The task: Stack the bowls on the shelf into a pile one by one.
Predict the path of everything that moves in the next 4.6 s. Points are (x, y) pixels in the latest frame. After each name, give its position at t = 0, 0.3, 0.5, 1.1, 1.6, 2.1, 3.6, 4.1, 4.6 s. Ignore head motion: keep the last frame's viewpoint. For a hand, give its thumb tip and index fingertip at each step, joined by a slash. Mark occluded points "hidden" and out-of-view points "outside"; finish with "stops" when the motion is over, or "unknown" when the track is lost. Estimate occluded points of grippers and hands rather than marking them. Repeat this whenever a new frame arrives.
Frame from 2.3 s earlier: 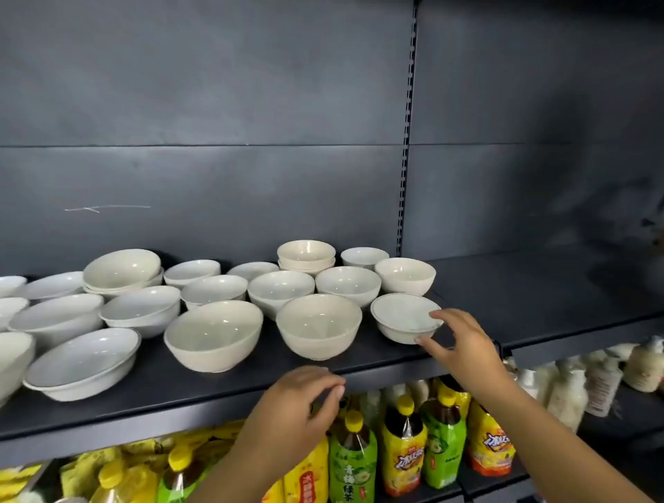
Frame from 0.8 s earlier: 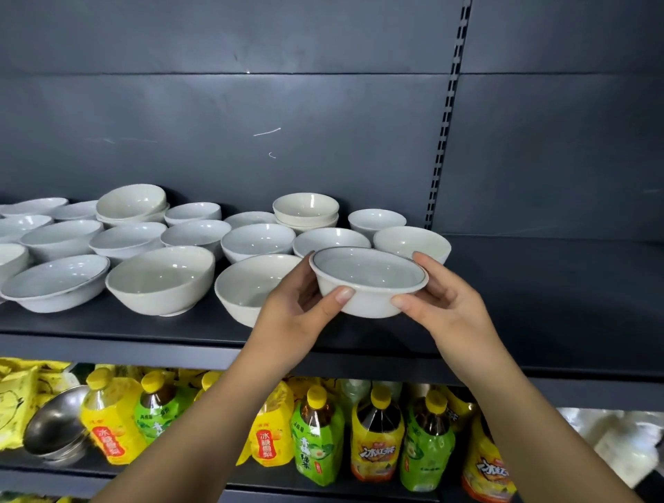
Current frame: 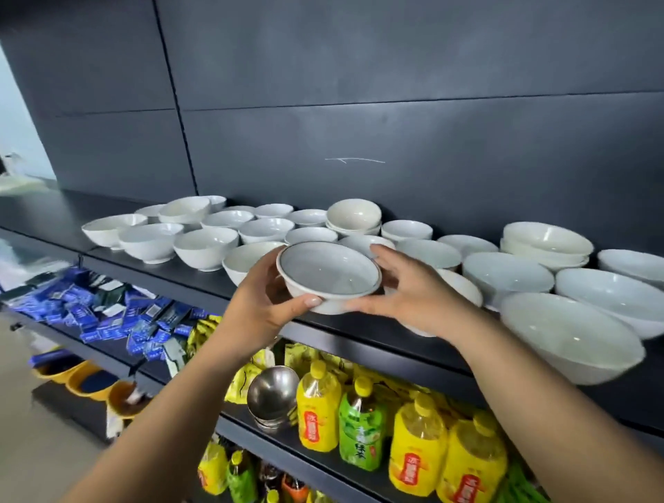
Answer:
shallow white bowl with dark rim: (328, 276) (310, 267) (316, 263) (325, 270) stops
cream ceramic bowl: (571, 336) (571, 336) (571, 336) (571, 336) (571, 336) (571, 336) (571, 336) (560, 338) (564, 354)
cream ceramic bowl: (456, 290) (456, 290) (456, 290) (456, 290) (456, 290) (456, 290) (422, 298) (427, 297) (449, 314)
left hand: (326, 302)/(308, 251) (307, 292)/(295, 255) (317, 285)/(302, 253) (327, 289)/(301, 258) (332, 293)/(314, 266) (329, 292)/(317, 267) (433, 331)/(405, 279) (439, 320)/(392, 269) (514, 362)/(475, 305)
right hand: (334, 303)/(344, 259) (323, 288)/(317, 264) (330, 289)/(322, 261) (348, 293)/(337, 253) (351, 295)/(340, 257) (347, 297)/(352, 268) (534, 362)/(604, 348) (544, 354)/(604, 328) (579, 385)/(584, 336)

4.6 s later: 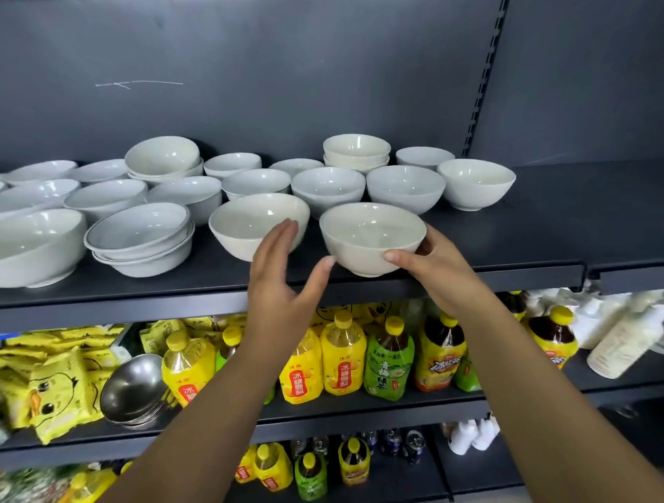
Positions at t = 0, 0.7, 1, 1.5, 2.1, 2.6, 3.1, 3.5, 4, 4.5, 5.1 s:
cream ceramic bowl: (371, 238) (389, 217) (315, 162) (254, 193) (258, 208) (258, 206) (258, 191) (295, 83) (368, 83) (359, 121) (357, 128)
cream ceramic bowl: (256, 223) (256, 223) (256, 223) (256, 223) (256, 223) (257, 239) (257, 225) (285, 110) (375, 103) (365, 138) (363, 141)
left hand: (328, 256)/(295, 217) (382, 230)/(354, 201) (301, 173)/(275, 145) (233, 205)/(228, 184) (237, 220)/(231, 195) (240, 218)/(237, 195) (242, 209)/(240, 196) (273, 92)/(282, 95) (360, 88)/(353, 93) (346, 125)/(343, 133) (346, 132)/(345, 140)
right hand: (382, 257)/(385, 219) (399, 248)/(392, 201) (330, 200)/(332, 138) (265, 223)/(274, 173) (266, 236)/(299, 182) (267, 235)/(281, 193) (270, 226)/(280, 180) (297, 120)/(318, 77) (376, 114)/(375, 85) (364, 148)/(359, 123) (363, 151)/(356, 131)

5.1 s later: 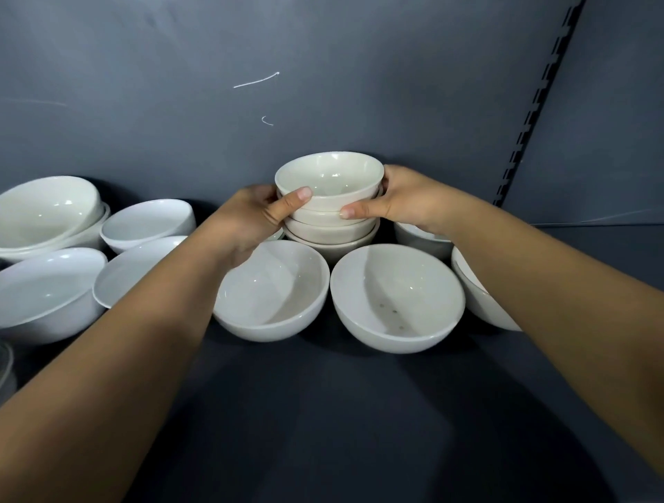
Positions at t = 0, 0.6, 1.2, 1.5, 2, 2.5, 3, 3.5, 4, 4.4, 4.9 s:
cream ceramic bowl: (329, 180) (328, 194) stops
white footed bowl: (272, 289) (272, 289) (272, 289) (272, 289) (271, 293) (276, 292) (256, 298) (341, 272) (365, 307) (334, 291) (330, 283)
white footed bowl: (397, 297) (397, 297) (397, 297) (397, 307) (398, 316) (406, 338) (392, 340) (365, 369) (363, 385) (334, 364) (327, 356)
left hand: (311, 188)/(312, 195) (277, 172)/(283, 141) (328, 416)/(320, 394) (260, 342)/(248, 327) (285, 315)/(206, 252) (293, 319)/(240, 264) (241, 338)/(219, 320) (334, 312)/(298, 234) (353, 374)/(340, 275) (325, 353)/(318, 268) (323, 346)/(309, 275)
right hand: (335, 219)/(331, 183) (355, 210)/(374, 209) (384, 351)/(401, 347) (386, 358)/(406, 353) (390, 353)/(403, 335) (420, 405)/(444, 308) (401, 408)/(410, 301) (372, 323)/(365, 254) (393, 371)/(393, 297) (356, 353)/(360, 278) (360, 339)/(374, 278)

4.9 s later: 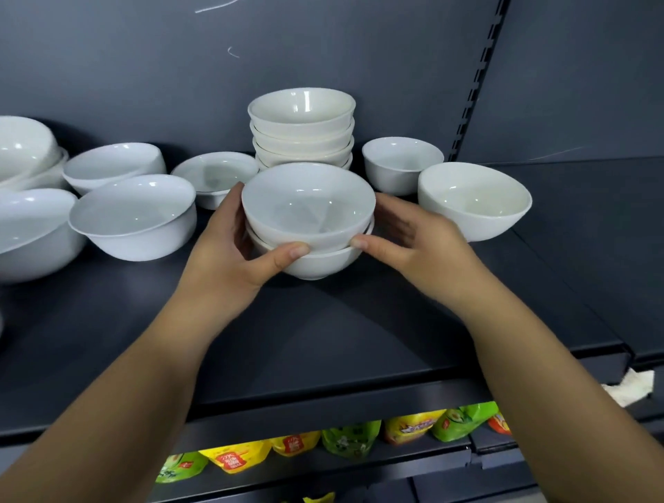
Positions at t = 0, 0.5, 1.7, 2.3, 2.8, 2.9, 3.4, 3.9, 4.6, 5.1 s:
cream ceramic bowl: (475, 199) (471, 201) (489, 62) (297, 58) (298, 91) stops
left hand: (308, 245)/(289, 190) (318, 246)/(286, 187) (470, 71)/(437, 35) (277, 60)/(273, 65) (288, 110)/(277, 97) (283, 112)/(277, 99) (281, 106)/(273, 91) (185, 178)/(195, 220) outside outside
right hand: (340, 244)/(349, 198) (452, 220)/(525, 165) (512, 98)/(494, 62) (304, 70)/(319, 38) (307, 118)/(320, 81) (306, 119)/(320, 85) (302, 118)/(323, 95) (266, 150)/(270, 146) outside outside

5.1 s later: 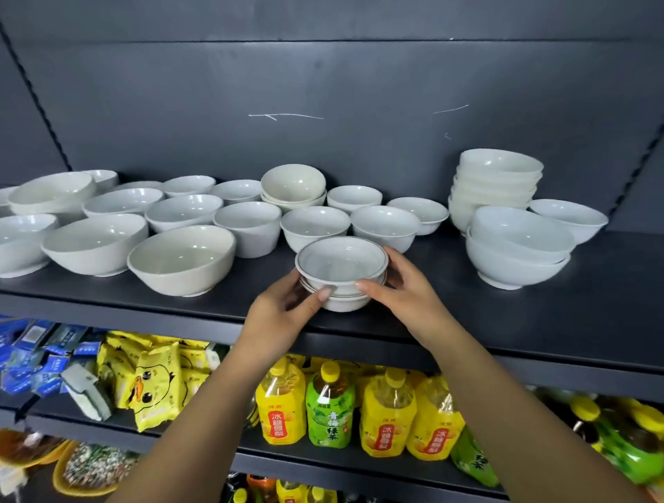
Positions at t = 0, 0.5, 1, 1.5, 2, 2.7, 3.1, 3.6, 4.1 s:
shallow white bowl with dark rim: (341, 264) (366, 264) (370, 263) (379, 266) stops
shallow white bowl with dark rim: (341, 300) (367, 299) (373, 298) (380, 297) stops
shallow white bowl with dark rim: (419, 214) (419, 214) (419, 214) (411, 215) (411, 214) (406, 180) (367, 191) (361, 248) (362, 252)
left hand: (330, 293)/(326, 267) (371, 273)/(344, 232) (368, 252)/(330, 218) (359, 232)/(350, 230) (351, 233)/(348, 231) (342, 238)/(345, 229) (338, 240)/(342, 228) (363, 242)/(352, 229) (370, 246)/(346, 234)
right hand: (350, 281)/(358, 243) (396, 276)/(399, 244) (427, 203)/(426, 205) (419, 227)/(430, 228) (427, 223)/(441, 212) (416, 172)/(407, 168) (405, 195)/(409, 195) (396, 248)/(383, 246) (401, 257)/(383, 246)

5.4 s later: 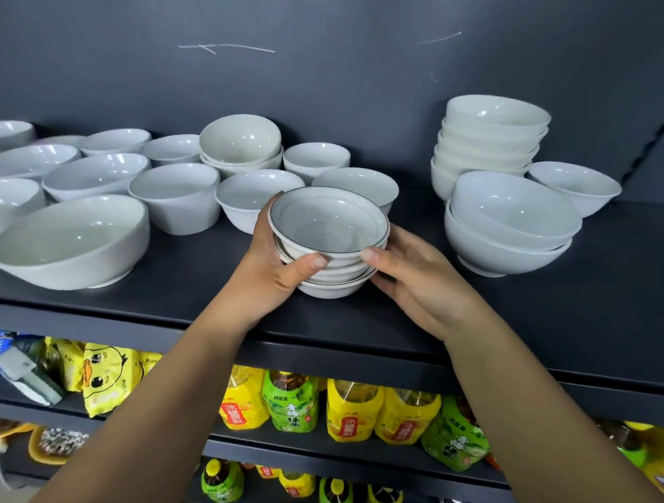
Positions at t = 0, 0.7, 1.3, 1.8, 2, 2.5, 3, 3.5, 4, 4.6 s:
shallow white bowl with dark rim: (327, 273) (360, 242) (357, 237) (360, 213) (360, 213) (360, 213) hidden hidden hidden hidden
shallow white bowl with dark rim: (330, 289) (359, 258) (357, 254) (355, 237) (355, 237) (355, 237) hidden hidden hidden hidden
shallow white bowl with dark rim: (329, 225) (358, 204) (353, 200) (359, 187) (359, 187) (359, 187) hidden hidden hidden hidden
left hand: (333, 247)/(299, 193) (367, 215)/(333, 181) (361, 212)/(341, 179) (204, 262)/(220, 263) outside/(22, 306) outside outside outside outside outside
right hand: (361, 257)/(349, 220) (386, 210)/(386, 183) (387, 209)/(389, 183) (335, 252)/(333, 229) (182, 261)/(182, 244) outside outside outside outside (53, 137)/(80, 143)

